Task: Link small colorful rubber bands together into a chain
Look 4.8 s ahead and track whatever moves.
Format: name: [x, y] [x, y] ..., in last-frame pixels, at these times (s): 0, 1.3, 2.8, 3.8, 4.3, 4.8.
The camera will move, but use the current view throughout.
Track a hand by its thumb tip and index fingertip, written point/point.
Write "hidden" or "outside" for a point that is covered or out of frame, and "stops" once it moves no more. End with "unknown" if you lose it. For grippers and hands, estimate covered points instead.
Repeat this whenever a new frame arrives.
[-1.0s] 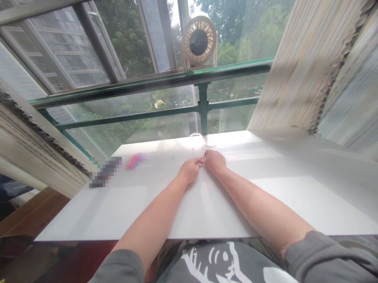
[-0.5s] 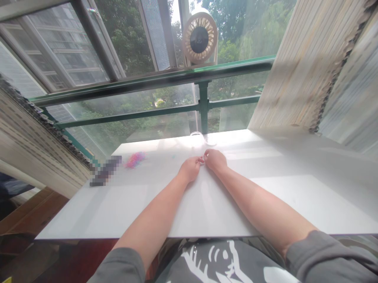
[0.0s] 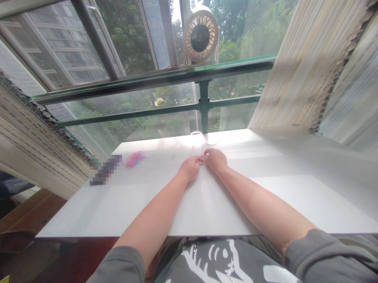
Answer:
small rubber band chain: [204, 159] [214, 170] [212, 169] [209, 169] [208, 166] [208, 169]
small pink rubber band: hidden hidden [138, 165] [167, 162] [204, 166] [206, 169]
left hand: [199, 162]/[205, 162] [150, 170]/[150, 172] [137, 169]/[141, 165] [166, 163]/[166, 162] [205, 167]/[204, 165] [206, 170]/[206, 169]
right hand: [205, 155]/[204, 155] [218, 174]/[222, 173] [215, 172]/[220, 172] [212, 172]/[219, 173] [211, 167]/[210, 166] [211, 171]/[209, 171]

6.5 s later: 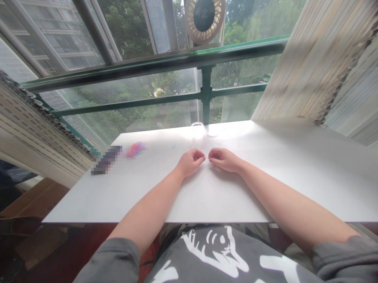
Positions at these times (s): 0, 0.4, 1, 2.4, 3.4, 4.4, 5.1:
left hand: [205, 158]/[204, 157] [205, 159]/[204, 158] [206, 161]/[207, 162] [205, 161]/[206, 161] [204, 161]/[205, 162] [171, 149]/[171, 149] [171, 150]/[171, 149]

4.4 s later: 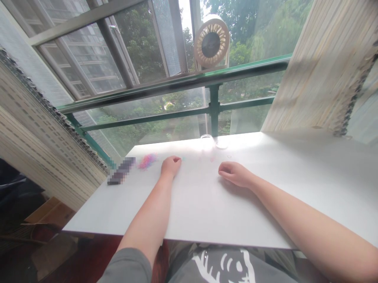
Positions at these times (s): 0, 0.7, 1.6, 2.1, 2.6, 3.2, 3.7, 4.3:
small blue rubber band: hidden hidden hidden hidden hidden [150, 164] [153, 168] [168, 166]
left hand: [181, 161]/[181, 160] [181, 162]/[181, 161] [180, 162]/[180, 160] [185, 173]/[182, 171] [166, 169]/[157, 165] [165, 166]/[156, 164] [168, 172]/[160, 168] [169, 168]/[166, 163]

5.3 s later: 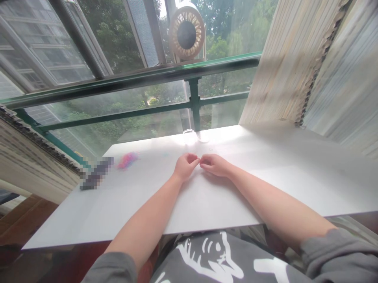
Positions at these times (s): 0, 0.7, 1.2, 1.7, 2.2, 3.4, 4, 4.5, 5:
left hand: [199, 161]/[197, 159] [200, 164]/[197, 162] [199, 165]/[198, 162] [198, 164]/[198, 162] [201, 166]/[201, 164] [200, 166]/[200, 166] [203, 170]/[203, 171] [200, 166]/[200, 167] [199, 166]/[199, 166]
right hand: [203, 166]/[201, 166] [203, 163]/[203, 164] [204, 163]/[203, 164] [205, 163]/[204, 163] [205, 164]/[204, 165] [206, 166]/[205, 166] [207, 169]/[210, 168] [211, 164]/[213, 163] [204, 166]/[203, 165]

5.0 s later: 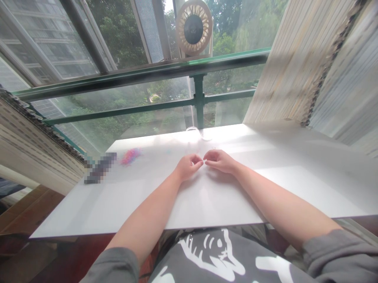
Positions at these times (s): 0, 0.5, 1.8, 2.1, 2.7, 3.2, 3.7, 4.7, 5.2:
small rubber band chain: [204, 161] [205, 161] [219, 148] [217, 147] [216, 148] [212, 145] [211, 147] [214, 147] hidden
left hand: [202, 163]/[202, 164] [202, 163]/[202, 164] [195, 158]/[194, 158] [195, 159]/[194, 159] stops
right hand: [207, 163]/[206, 162] [209, 161]/[207, 162] [220, 148]/[219, 149] [221, 148]/[216, 145] [218, 148]/[216, 148] [214, 145]/[212, 146] [214, 149]/[211, 148] [215, 147]/[214, 149] [222, 144]/[216, 143]

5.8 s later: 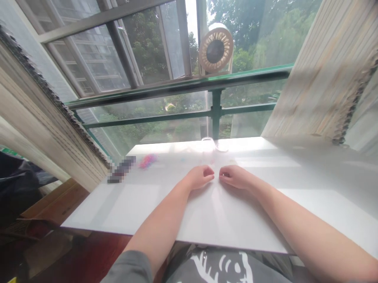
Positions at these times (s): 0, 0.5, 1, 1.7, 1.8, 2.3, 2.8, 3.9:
small colorful rubber band: hidden hidden [151, 165] [173, 161] [184, 163] [217, 172] [217, 175] [216, 175]
left hand: [213, 177]/[213, 175] [169, 168]/[169, 165] [154, 168]/[155, 166] [172, 163]/[174, 162] [183, 166]/[184, 164] [218, 171]/[216, 171] [217, 176]/[216, 177] [214, 178]/[215, 177]

